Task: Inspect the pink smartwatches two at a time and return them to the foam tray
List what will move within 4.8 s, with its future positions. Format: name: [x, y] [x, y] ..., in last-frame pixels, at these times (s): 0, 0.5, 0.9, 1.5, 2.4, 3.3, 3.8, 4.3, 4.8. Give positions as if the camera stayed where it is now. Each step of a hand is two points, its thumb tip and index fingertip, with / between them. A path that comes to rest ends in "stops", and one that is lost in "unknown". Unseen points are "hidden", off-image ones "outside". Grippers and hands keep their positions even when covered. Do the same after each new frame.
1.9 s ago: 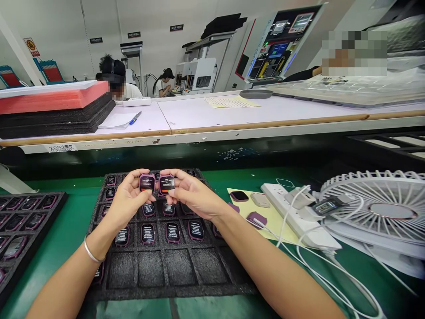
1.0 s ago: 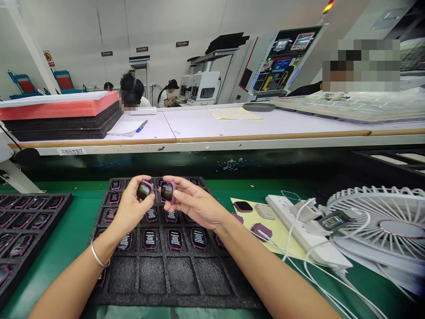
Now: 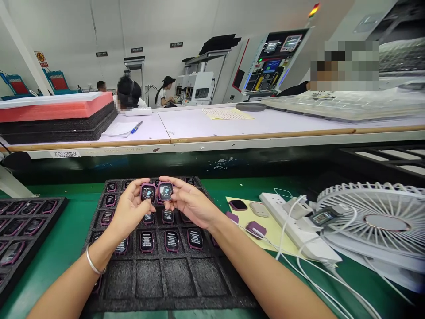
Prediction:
left hand: [154, 201]/[150, 182] [149, 188]/[150, 188] [154, 198]/[151, 183] [152, 193]/[150, 185] [150, 204]/[150, 184] [154, 204]/[151, 184] [153, 203]/[151, 184] [155, 197]/[152, 185] [156, 202]/[153, 185]
right hand: [170, 197]/[160, 179] [168, 186]/[162, 184] [164, 197]/[161, 184] [167, 202]/[159, 183] stops

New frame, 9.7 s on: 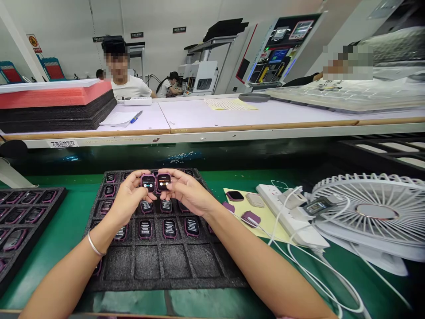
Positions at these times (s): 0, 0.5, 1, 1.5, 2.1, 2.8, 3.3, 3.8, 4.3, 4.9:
pink smartwatch: [148, 183] [138, 181] [138, 182] [140, 183] stops

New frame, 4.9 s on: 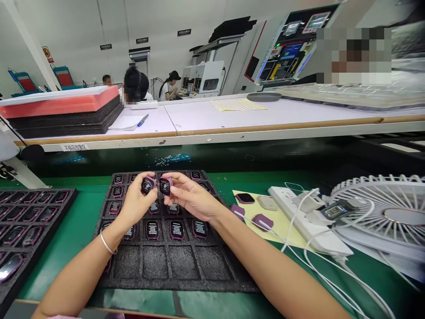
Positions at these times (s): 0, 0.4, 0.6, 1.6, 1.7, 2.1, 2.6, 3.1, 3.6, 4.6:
pink smartwatch: [148, 185] [148, 185] [148, 185] [149, 185] [148, 185] [148, 185] [153, 181] [155, 183] [156, 185] [158, 186]
pink smartwatch: [165, 186] [166, 184] [166, 186] [165, 186] [165, 186] [165, 188] [172, 182] stops

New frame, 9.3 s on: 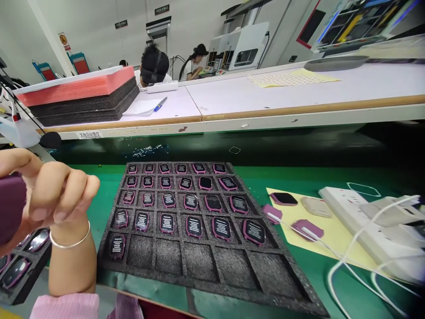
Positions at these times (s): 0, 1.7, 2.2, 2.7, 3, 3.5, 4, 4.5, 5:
pink smartwatch: hidden hidden hidden [125, 187] [162, 167] [171, 173] [168, 172] [165, 174] [165, 170]
pink smartwatch: hidden hidden hidden [256, 167] [197, 170] [198, 175] stops

